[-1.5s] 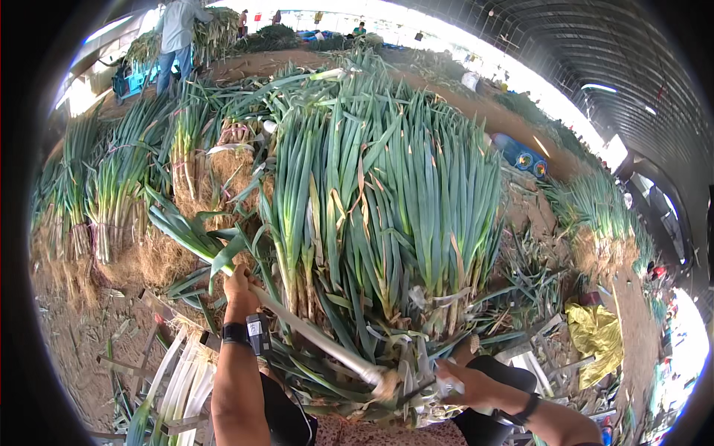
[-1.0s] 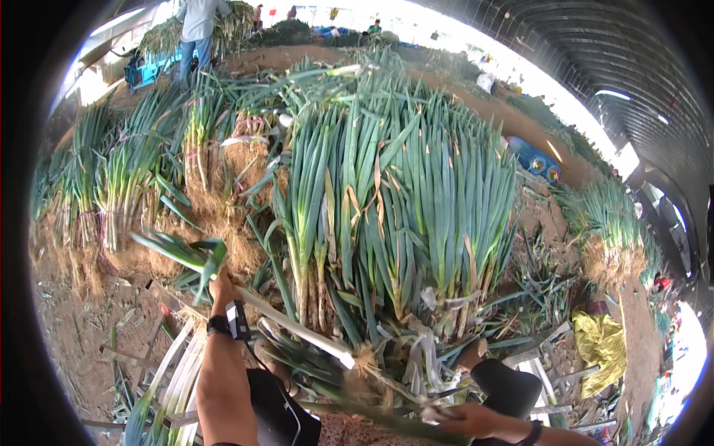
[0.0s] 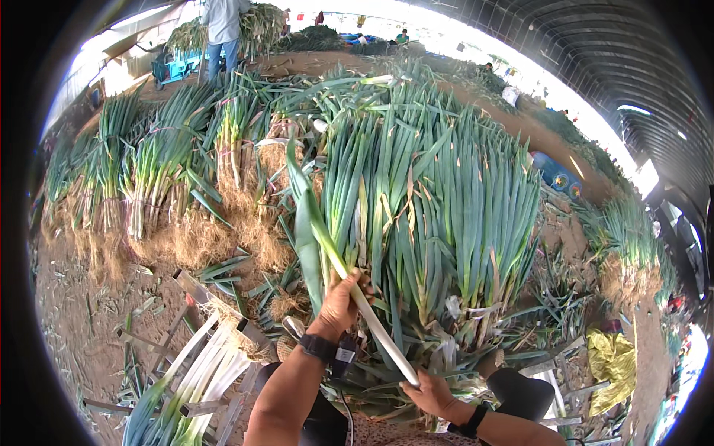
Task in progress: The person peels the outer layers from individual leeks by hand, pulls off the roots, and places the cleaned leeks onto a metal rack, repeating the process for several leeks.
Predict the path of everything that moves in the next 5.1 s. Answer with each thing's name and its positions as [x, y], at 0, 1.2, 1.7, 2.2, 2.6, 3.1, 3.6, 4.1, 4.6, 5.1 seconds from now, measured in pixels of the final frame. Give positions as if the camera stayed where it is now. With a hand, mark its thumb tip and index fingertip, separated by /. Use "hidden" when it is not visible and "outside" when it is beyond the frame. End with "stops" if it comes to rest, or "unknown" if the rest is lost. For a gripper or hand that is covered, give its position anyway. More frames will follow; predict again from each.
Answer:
leek with long white stalk: [346, 279] [92, 353] [161, 388] [165, 370] [164, 378] [180, 383] [170, 386] [178, 391] [181, 373] hidden
right hand: [402, 391]/[405, 375] [247, 302]/[236, 281] [300, 311]/[295, 299] [432, 360]/[431, 355] [417, 379]/[415, 374] [416, 387]/[416, 382] [418, 381]/[418, 375] [412, 392]/[414, 385] [421, 389]/[421, 383] [422, 357]/[429, 341]

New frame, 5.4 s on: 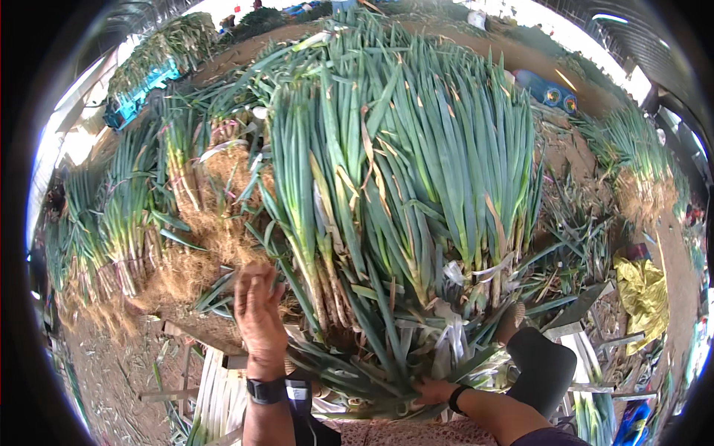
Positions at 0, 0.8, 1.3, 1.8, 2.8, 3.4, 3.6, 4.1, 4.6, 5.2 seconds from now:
leek with curved white stalk: [319, 229] [318, 230] [352, 315] [298, 322] [242, 321] [251, 321] [250, 321] [252, 321] [220, 314] [214, 328]
left hand: [254, 285]/[253, 272] [274, 283]/[280, 274] [355, 283]/[364, 266] [356, 298]/[341, 286] [289, 287]/[311, 280] [288, 290]/[313, 285] [293, 288]/[317, 284] [289, 291]/[315, 281] [248, 284]/[287, 267] [233, 281]/[274, 265]
right hand: [415, 397]/[417, 384] [337, 272]/[338, 272] [413, 358]/[411, 365] [367, 330]/[371, 313] [340, 346]/[335, 333] [339, 324]/[343, 340] [340, 334]/[345, 342] [345, 335]/[348, 331] [435, 388]/[443, 381] [341, 357]/[345, 350]

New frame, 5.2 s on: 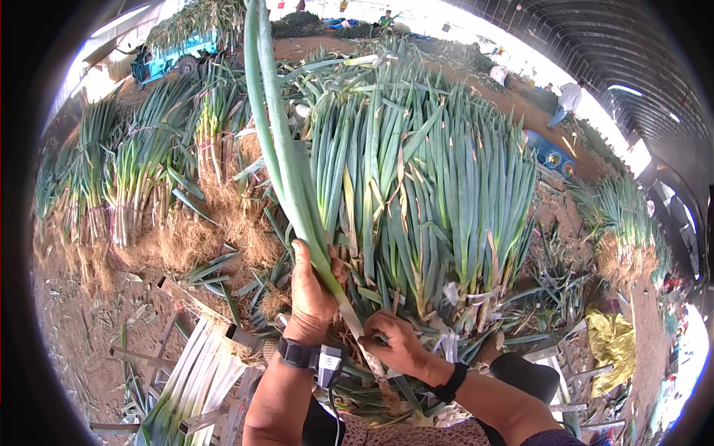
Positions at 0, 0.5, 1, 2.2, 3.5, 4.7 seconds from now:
leek with curved white stalk: [319, 256] [271, 242] [263, 243] [306, 223] [269, 205] [267, 209]
left hand: [291, 240]/[327, 237] [269, 238]/[290, 231] [269, 234]/[273, 233] [319, 244]/[320, 228] [286, 242]/[300, 222] [336, 250]/[319, 245]
right hand: [364, 336]/[371, 328] [399, 383]/[400, 378] [392, 368]/[389, 340] [348, 300]/[354, 298] [383, 340]/[391, 329] [363, 285]/[368, 280]

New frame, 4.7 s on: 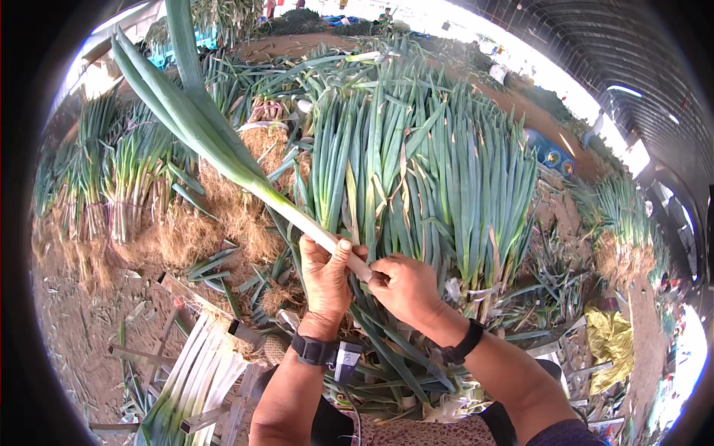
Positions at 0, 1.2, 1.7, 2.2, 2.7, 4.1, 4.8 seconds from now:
leek with curved white stalk: [276, 201] [303, 200] [274, 201] [249, 215] [265, 206] [332, 216] [342, 208]
left hand: [346, 242]/[329, 237] [334, 244]/[338, 221] [289, 233]/[304, 210] [269, 229]/[282, 208] [314, 232]/[306, 222] [355, 233]/[337, 215] [368, 234]/[359, 216]
right hand: [372, 278]/[377, 274] [379, 290]/[381, 284] [418, 282]/[412, 279] [410, 319]/[417, 306] [380, 319]/[388, 309] [417, 373]/[419, 361] [399, 356]/[399, 355]

